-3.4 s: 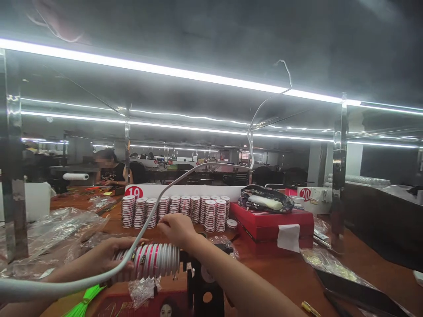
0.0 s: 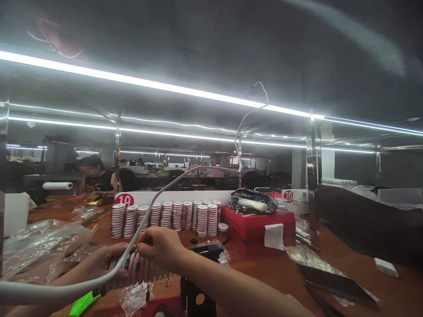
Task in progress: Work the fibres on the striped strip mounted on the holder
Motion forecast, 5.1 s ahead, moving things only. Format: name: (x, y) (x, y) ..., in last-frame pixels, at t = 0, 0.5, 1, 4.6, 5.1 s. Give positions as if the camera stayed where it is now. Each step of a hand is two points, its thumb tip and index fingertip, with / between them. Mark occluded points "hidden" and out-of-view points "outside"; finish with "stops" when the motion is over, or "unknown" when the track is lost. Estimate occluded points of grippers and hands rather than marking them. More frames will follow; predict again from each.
right hand: (136, 249)/(136, 247) (137, 248)/(137, 246) (135, 254)/(134, 252) (136, 268)/(145, 261) (140, 254)/(143, 252)

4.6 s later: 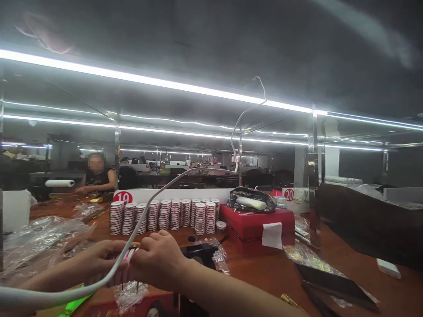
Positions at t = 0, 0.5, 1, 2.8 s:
right hand: (128, 267)/(137, 260) (132, 253)/(136, 251) (137, 246)/(137, 246) (144, 266)/(147, 256)

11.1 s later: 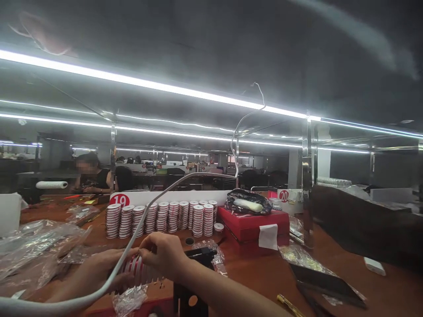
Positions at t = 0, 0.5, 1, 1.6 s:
right hand: (140, 255)/(140, 251) (140, 254)/(139, 252) (139, 262)/(137, 257) (137, 273)/(138, 266)

